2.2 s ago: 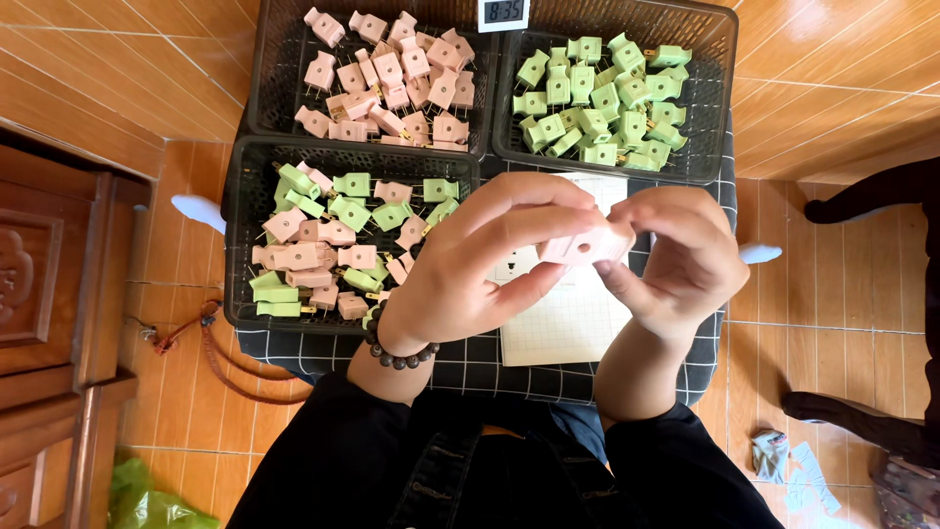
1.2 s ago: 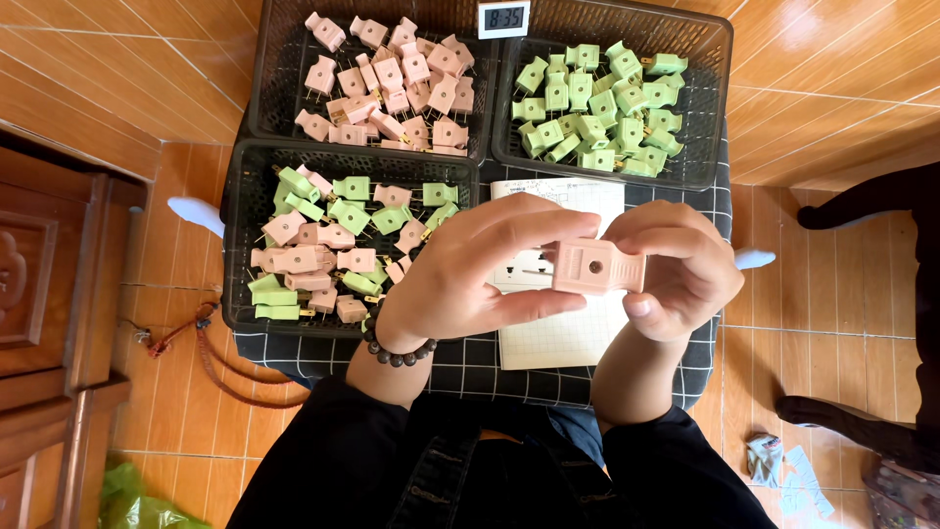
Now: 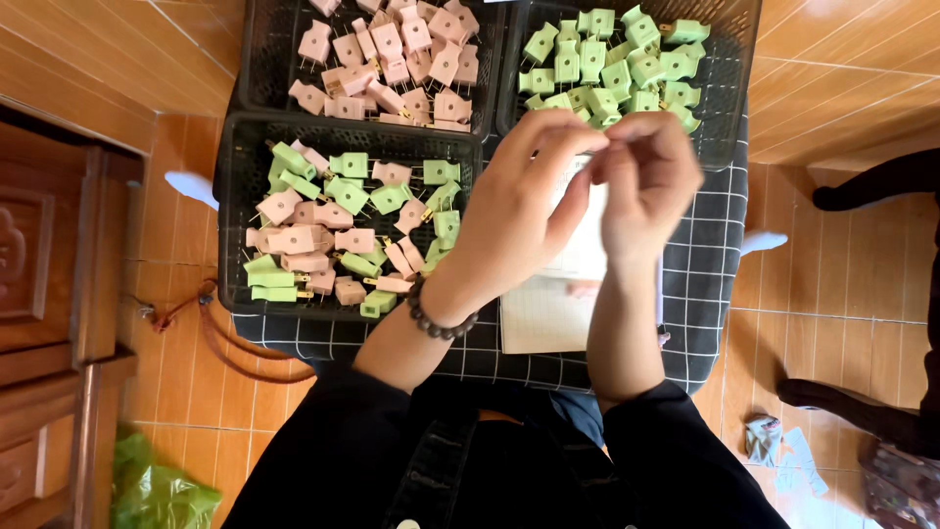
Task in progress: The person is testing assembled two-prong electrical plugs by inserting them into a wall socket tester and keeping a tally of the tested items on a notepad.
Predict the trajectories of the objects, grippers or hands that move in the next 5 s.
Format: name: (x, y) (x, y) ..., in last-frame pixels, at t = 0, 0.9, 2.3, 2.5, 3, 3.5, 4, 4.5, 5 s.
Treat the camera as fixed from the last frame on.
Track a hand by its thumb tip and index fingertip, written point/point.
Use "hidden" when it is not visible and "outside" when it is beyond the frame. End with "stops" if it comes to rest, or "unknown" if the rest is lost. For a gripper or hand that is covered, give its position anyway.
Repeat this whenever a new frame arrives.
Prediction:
pink two-prong plug: (582, 288) hidden (588, 242) (598, 243) (592, 229) (598, 259) (591, 240) (573, 262) (532, 229)
left hand: (582, 169)/(595, 147) (595, 291)/(603, 295) (557, 259)/(570, 210) (563, 278)/(575, 218) (560, 249)/(573, 191) (594, 270)/(603, 220) (590, 263)/(596, 208) (583, 302)/(585, 230) (545, 263)/(531, 231)
right hand: (618, 145)/(609, 142) (778, 158)/(778, 165) (595, 276)/(634, 226) (608, 281)/(638, 223) (598, 248)/(631, 211) (576, 261)/(594, 205) (603, 257)/(626, 214) (566, 257)/(581, 218) (534, 276)/(552, 208)

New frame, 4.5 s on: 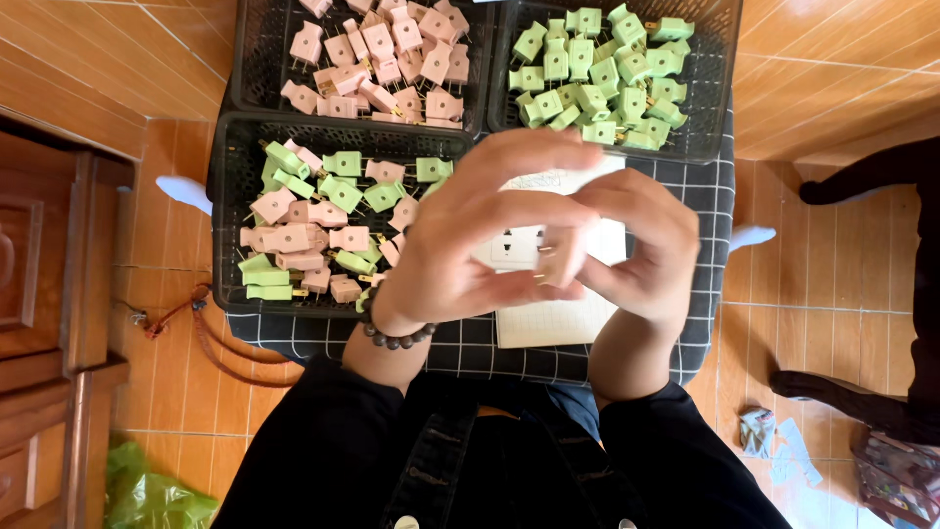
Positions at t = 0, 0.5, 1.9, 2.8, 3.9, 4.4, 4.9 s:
pink two-prong plug: (564, 253) (521, 218) (514, 212) hidden hidden (560, 232) (515, 213)
left hand: (573, 289)/(574, 218) (537, 258)/(523, 227) (506, 228)/(523, 236) (503, 220)/(513, 212) (557, 224)/(556, 225) (537, 226)/(543, 218) (501, 225)/(527, 234)
right hand: (557, 249)/(571, 210) (528, 272)/(544, 204) (525, 273)/(539, 213) (525, 272)/(538, 211) (534, 268)/(544, 209) (532, 269)/(543, 209) (527, 274)/(540, 215)

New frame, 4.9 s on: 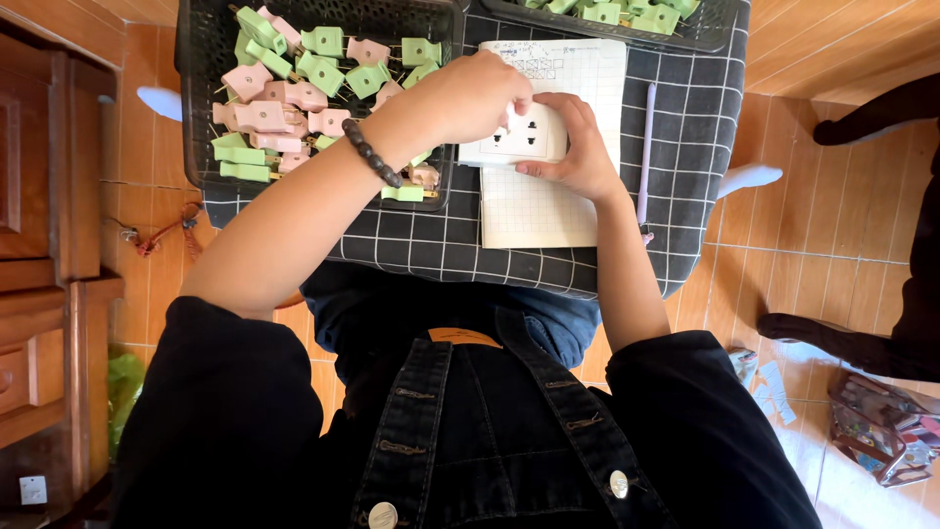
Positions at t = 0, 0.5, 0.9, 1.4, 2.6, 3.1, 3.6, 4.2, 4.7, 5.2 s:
pink two-prong plug: (508, 116) (511, 111) (513, 107) (515, 103) outside stops
lilac pen with charm: (646, 154) (646, 154) (646, 154) (646, 154) (632, 157) (781, 83) (637, 37) (631, 72) (627, 79) (617, 69)
left hand: (489, 108)/(516, 122) (506, 126)/(506, 127) (499, 119)/(506, 123) (522, 142)/(516, 105) (554, 344)/(573, 347) (540, 330)/(529, 329) (540, 334)/(535, 335) (552, 332)/(540, 335) stops
right hand: (515, 170)/(532, 107) (511, 170)/(528, 104) (510, 172)/(527, 108) (515, 174)/(531, 110) (614, 186)/(633, 189) (750, 104)/(859, 76) (688, 34)/(633, 63) (556, 71)/(578, 86) (564, 56)/(571, 71) (563, 51)/(572, 68)

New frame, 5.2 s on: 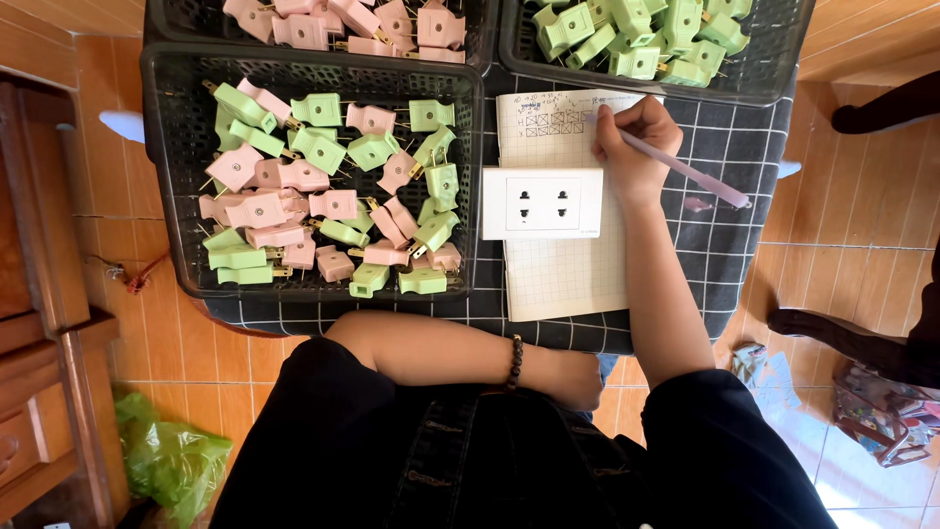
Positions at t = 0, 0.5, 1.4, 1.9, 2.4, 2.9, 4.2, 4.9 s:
pink two-prong plug: (397, 170) (397, 170) (397, 170) (397, 170) (397, 170) hidden (631, 255) (622, 238)
lilac pen with charm: (673, 163) (666, 164) (768, 212) (696, 218) (684, 216) stops
left hand: (583, 386)/(570, 388) (573, 383)/(568, 387) (570, 383)/(565, 387) (572, 413)/(577, 410) (371, 198)/(362, 228) (375, 196)/(355, 196) (619, 355)/(642, 317) (601, 288)/(627, 255)
right hand: (596, 112)/(606, 132) (599, 114)/(610, 139) (707, 254)/(761, 291) (670, 248)/(683, 289) (679, 257)/(694, 253) (785, 324)/(792, 295) (633, 315)/(691, 258) (636, 321)/(693, 266)

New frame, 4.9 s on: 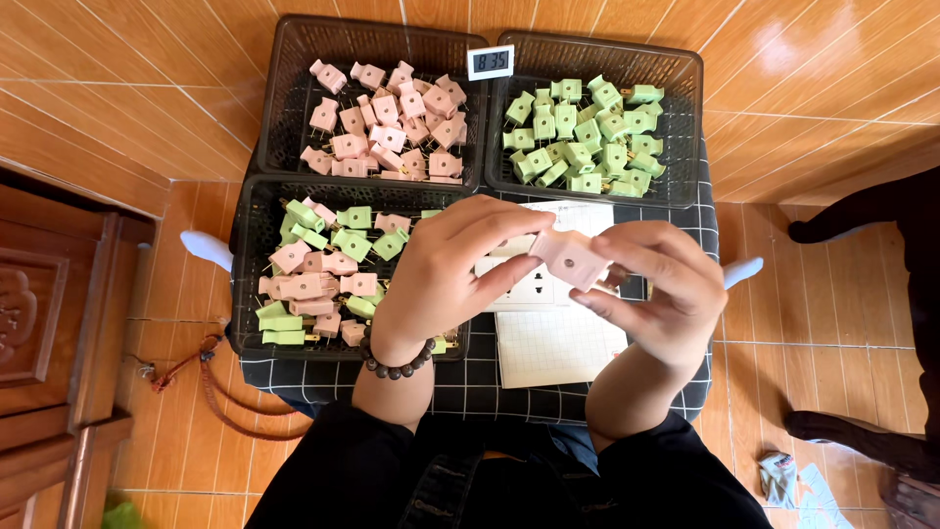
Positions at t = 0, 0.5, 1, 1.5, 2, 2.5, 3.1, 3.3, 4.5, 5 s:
left hand: (539, 257)/(543, 223) (548, 298)/(550, 241) (559, 291)/(563, 240) (554, 275)/(547, 236) (552, 315)/(545, 255) (563, 290)/(559, 247) (545, 305)/(549, 249) (538, 275)/(551, 255) (555, 299)/(561, 246) (564, 298)/(568, 252)
right hand: (571, 291)/(596, 246) (579, 301)/(598, 247) (572, 283)/(580, 234) (586, 303)/(602, 239) (591, 299)/(593, 263) (563, 308)/(582, 272) (585, 289)/(598, 259) (576, 274)/(598, 261) (555, 266)/(567, 238) (562, 261)/(566, 235)

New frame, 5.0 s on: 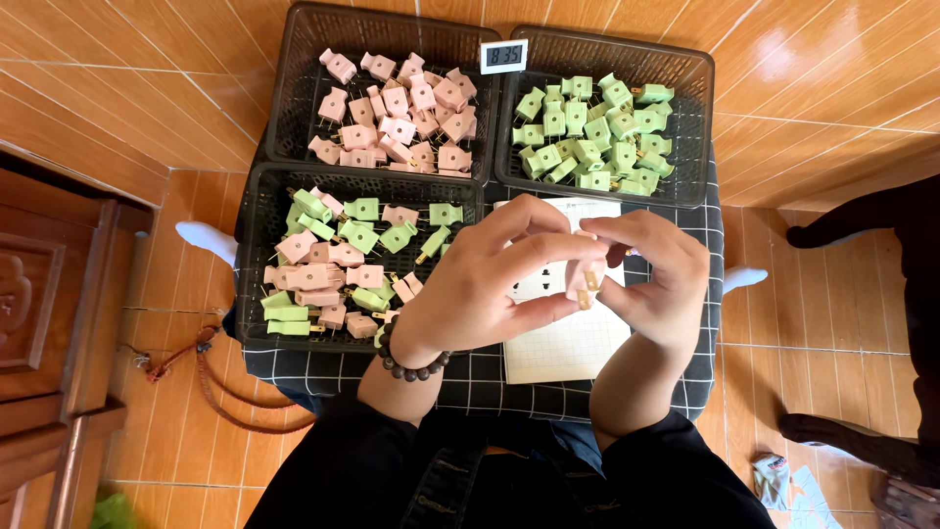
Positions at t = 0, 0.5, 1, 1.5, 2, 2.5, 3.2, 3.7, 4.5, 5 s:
pink two-prong plug: (585, 273) (588, 257) (594, 261) (591, 255) (595, 255) (599, 261) (589, 266) (589, 248) (572, 245) (558, 278)
left hand: (583, 297)/(592, 251) (564, 283)/(574, 227) (565, 267)/(579, 262) (566, 271)/(587, 245) (577, 266)/(593, 220) (580, 295)/(587, 242) (583, 283)/(604, 256) (582, 260)/(600, 215) (582, 264)/(588, 220) (576, 314)/(571, 245)
right hand: (579, 260)/(584, 234) (599, 267)/(616, 240) (607, 276)/(628, 276) (604, 264)/(635, 248) (600, 279)/(620, 253) (613, 283)/(629, 247) (600, 265)/(602, 240) (572, 274)/(608, 220) (607, 261)/(615, 220) (584, 271)/(578, 238)

